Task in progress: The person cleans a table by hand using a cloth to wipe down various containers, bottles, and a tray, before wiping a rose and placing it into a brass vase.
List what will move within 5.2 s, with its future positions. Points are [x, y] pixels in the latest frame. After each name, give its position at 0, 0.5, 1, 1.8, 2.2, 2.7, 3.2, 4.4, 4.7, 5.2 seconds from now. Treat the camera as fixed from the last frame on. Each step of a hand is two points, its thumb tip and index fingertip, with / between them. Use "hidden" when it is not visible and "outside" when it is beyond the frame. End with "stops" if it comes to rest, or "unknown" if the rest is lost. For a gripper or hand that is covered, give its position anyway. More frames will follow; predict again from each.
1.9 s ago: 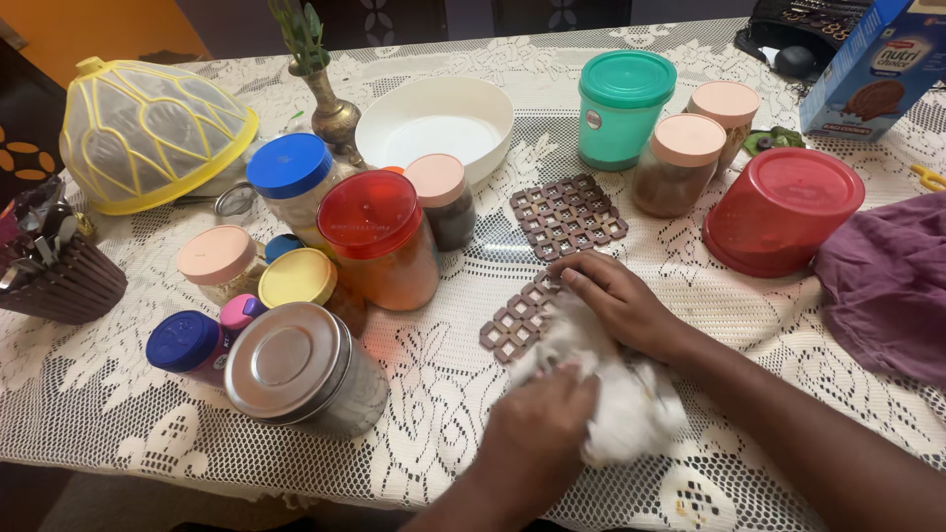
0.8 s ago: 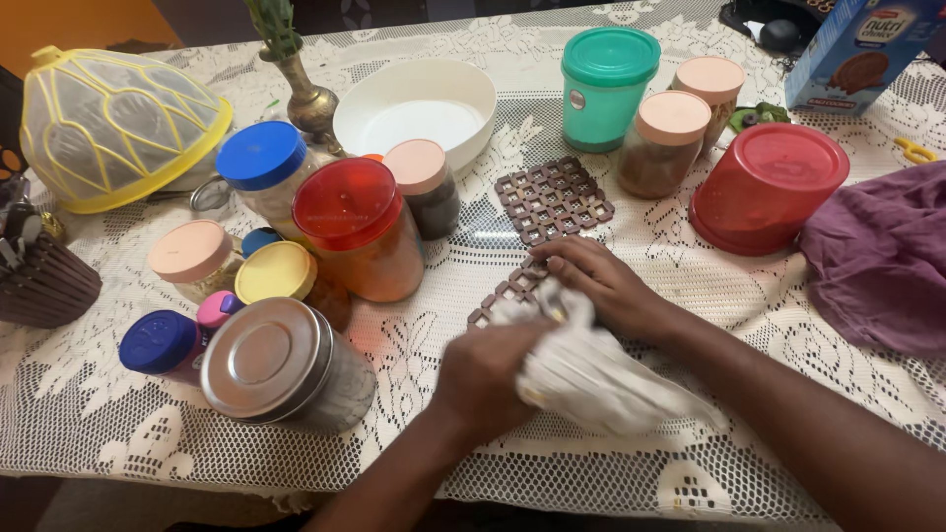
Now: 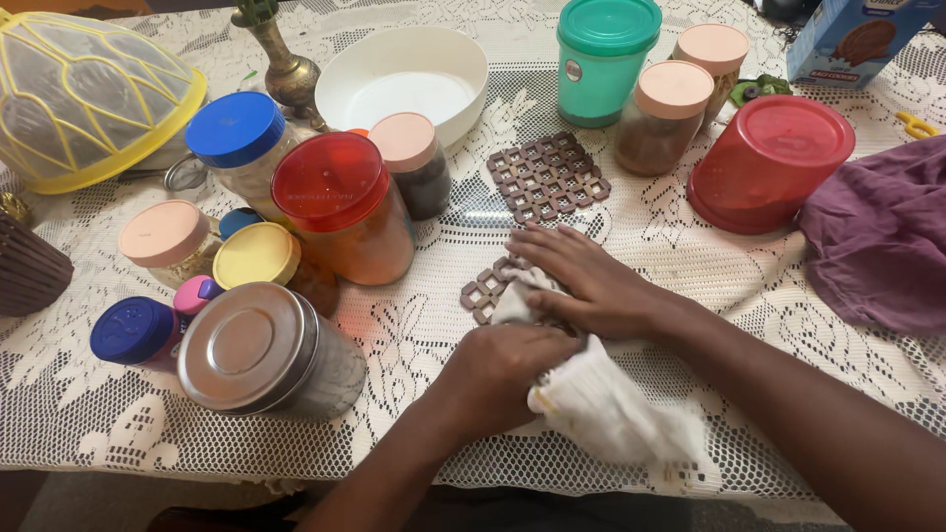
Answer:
white cleaning cloth: [594, 392] [551, 318] [566, 339] [563, 309] [542, 292] [539, 298] [540, 304] [515, 273] stops
brown lattice trivet: [495, 288] [560, 259] [526, 271] [569, 261] [490, 247] [505, 228] [487, 251] [560, 274] [548, 238] [559, 275]
left hand: [567, 402]/[578, 350] [565, 386]/[533, 284] [563, 373]/[556, 323] [595, 374]/[514, 277] [549, 349]/[534, 293] [551, 353]/[494, 252] [512, 315]/[516, 277] [513, 315]/[483, 260] [528, 346]/[482, 268] [511, 333]/[478, 262]
right hand: [533, 297]/[513, 244] [563, 236]/[531, 218] [587, 213]/[543, 213] [576, 227]/[543, 205] [573, 215]/[556, 210] [547, 252]/[539, 216] [555, 248]/[536, 212] [564, 240]/[554, 208] [553, 268]/[530, 228] [573, 302]/[543, 230]

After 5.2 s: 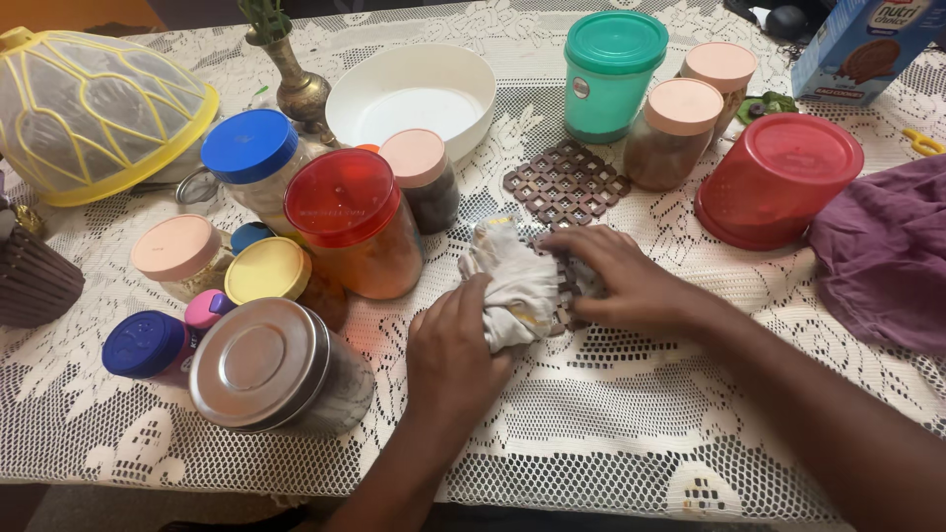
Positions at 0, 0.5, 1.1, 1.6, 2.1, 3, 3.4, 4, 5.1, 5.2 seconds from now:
white cleaning cloth: [514, 284] [518, 285] [557, 315] [513, 315] [507, 292] [521, 313] [527, 307] [550, 322] [489, 317] [521, 352]
brown lattice trivet: [563, 288] [536, 245] [478, 284] [472, 251] [495, 245] [536, 260] [508, 250] [505, 259] [565, 348] [565, 348]
left hand: [516, 347]/[483, 276] [538, 350]/[487, 277] [527, 347]/[537, 295] [502, 320]/[478, 275] [533, 339]/[479, 292] [514, 329]/[489, 282] [550, 355]/[489, 271] [543, 371]/[521, 311] [490, 329]/[451, 277] [480, 353]/[480, 310]
right hand: [578, 316]/[547, 243] [552, 340]/[539, 243] [567, 259]/[556, 236] [560, 263]/[545, 267] [550, 277]/[530, 242] [559, 319]/[546, 238] [558, 297]/[564, 271] [569, 252]/[561, 263] [612, 215]/[603, 206] [610, 188]/[613, 183]

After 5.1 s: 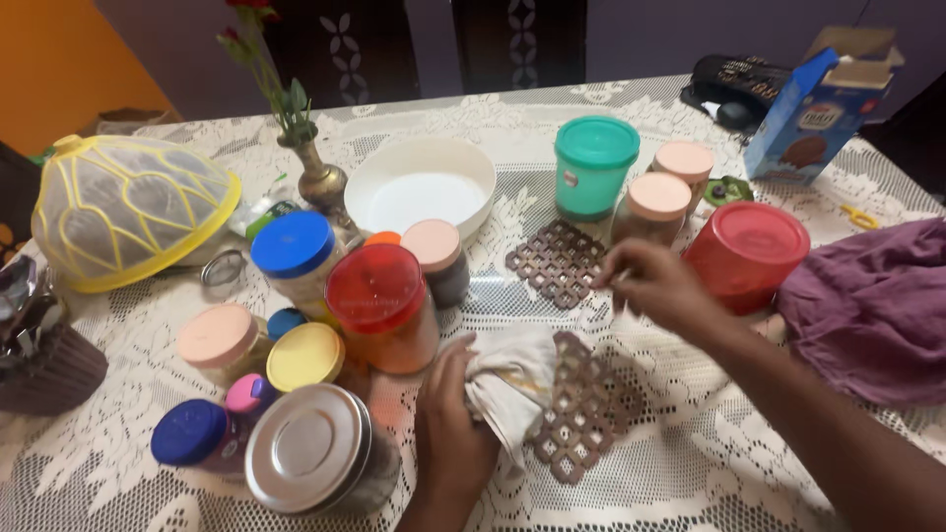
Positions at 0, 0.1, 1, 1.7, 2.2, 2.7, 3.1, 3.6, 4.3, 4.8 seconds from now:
white cleaning cloth: [510, 381] [536, 413] [509, 321] [507, 336] [545, 353] [566, 350] [566, 352] [561, 346] [523, 361] [523, 361]
brown lattice trivet: [576, 411] [576, 411] [553, 441] [530, 217] [512, 250] stops
brown lattice trivet: [559, 263] [559, 263] [559, 263] [559, 263] [559, 263] [587, 274] [595, 280] [593, 275] [577, 282] [577, 282]
left hand: [511, 392]/[474, 345] [498, 415]/[496, 373] [502, 332]/[476, 301] [515, 344]/[473, 301] [501, 376]/[508, 316] [520, 338]/[516, 293] [516, 350]/[517, 297] [521, 355]/[513, 299] [462, 422]/[435, 357] [383, 263]/[364, 216]
right hand: [610, 285]/[601, 276] [606, 261]/[608, 256] [563, 406]/[573, 371] [568, 216]/[565, 213] [542, 275]/[531, 256] [557, 312]/[566, 302] [583, 321]/[565, 286] [578, 306]/[577, 278] [480, 301]/[476, 255] [432, 299]/[418, 223]

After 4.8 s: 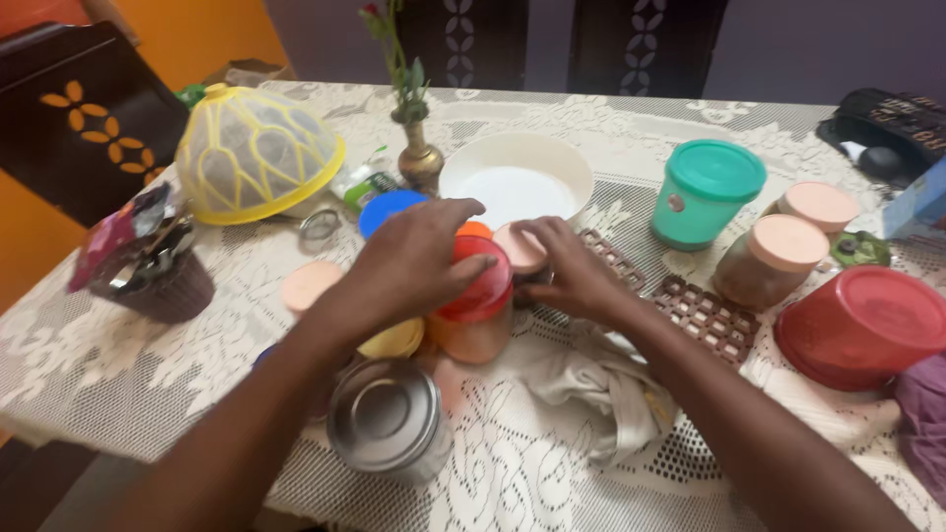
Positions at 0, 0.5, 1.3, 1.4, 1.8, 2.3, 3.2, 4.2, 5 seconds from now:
pink-lidded jar of dark contents: [523, 259] [546, 157] [516, 195] stops
red-lidded jar of orange powder: [473, 303] [473, 303] [469, 292] [474, 290] [578, 245] [518, 288] [519, 139] [487, 151] [471, 158]
left hand: [486, 261]/[474, 211] [509, 180]/[496, 152] [478, 171]/[462, 174] [483, 181]/[467, 176] [454, 201]/[431, 182] [441, 269]/[404, 185] [421, 172]/[390, 132] [437, 134]/[424, 111] [436, 465]/[305, 402]
right hand: [514, 301]/[514, 224] [531, 188]/[550, 104] [484, 335]/[478, 234] [478, 325]/[484, 229] [571, 257]/[618, 178] [520, 323]/[536, 232] [514, 169]/[559, 73] [482, 155]/[514, 85] [475, 381]/[460, 317]

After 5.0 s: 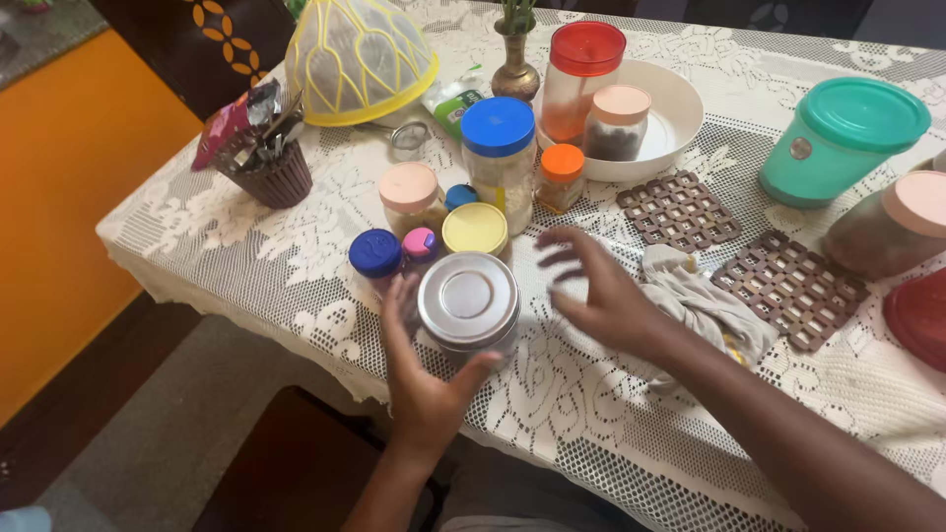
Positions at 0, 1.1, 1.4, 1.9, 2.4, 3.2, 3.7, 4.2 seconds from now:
yellow-lidded jar: [476, 233] [704, 71] [664, 99] [655, 104] stops
steel canister: [469, 309] [518, 298] [526, 290] [536, 278] [537, 279] [521, 271] stops
left hand: [504, 353]/[394, 278] [554, 336]/[481, 260] [566, 327]/[495, 250] [566, 342]/[473, 259] [399, 324]/[375, 308] [430, 187]/[368, 115] [681, 312]/[671, 234] [768, 339]/[743, 276]
right hand: [544, 295]/[538, 233] [687, 91]/[755, 13] [653, 113]/[688, 51] [625, 150]/[641, 112] [531, 327]/[551, 222] [738, 247]/[743, 226] [718, 281]/[732, 256] outside

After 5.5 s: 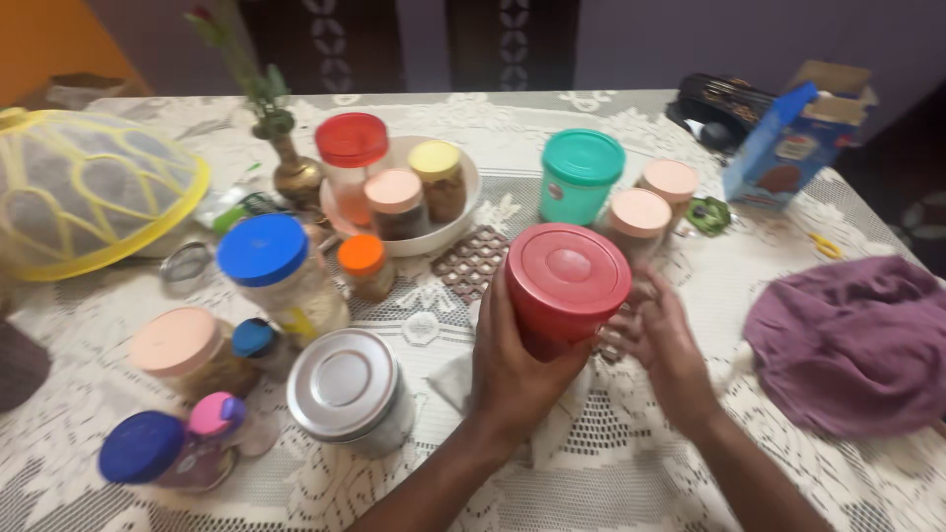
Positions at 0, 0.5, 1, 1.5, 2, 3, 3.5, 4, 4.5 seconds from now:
red-lidded jar of orange powder: [353, 164] [353, 164] [363, 156] [245, 41] [268, 78] [411, 285] stops
red plastic container: [565, 290] [519, 208] [450, 95] [359, 110] [363, 173] [375, 172] stops
pink-lidded jar of brown powder: [634, 225] [634, 225] [634, 225] [634, 225] [634, 225] [634, 225] [623, 228] [608, 235] [672, 220]
left hand: [601, 343]/[509, 253] [464, 284]/[427, 231] [384, 157]/[331, 118] [279, 37]/outside [289, 77]/outside [577, 355]/[546, 267] [600, 365]/[571, 313] [587, 345]/[562, 294] [582, 351]/[555, 309]
right hand: [653, 303]/[640, 268] [508, 245]/[556, 161] [436, 115]/[495, 39] [344, 114]/[383, 47] [346, 175]/[370, 99] [536, 311]/[543, 264] [617, 262]/[680, 219] [654, 220]/[620, 223] [651, 236]/[730, 196]

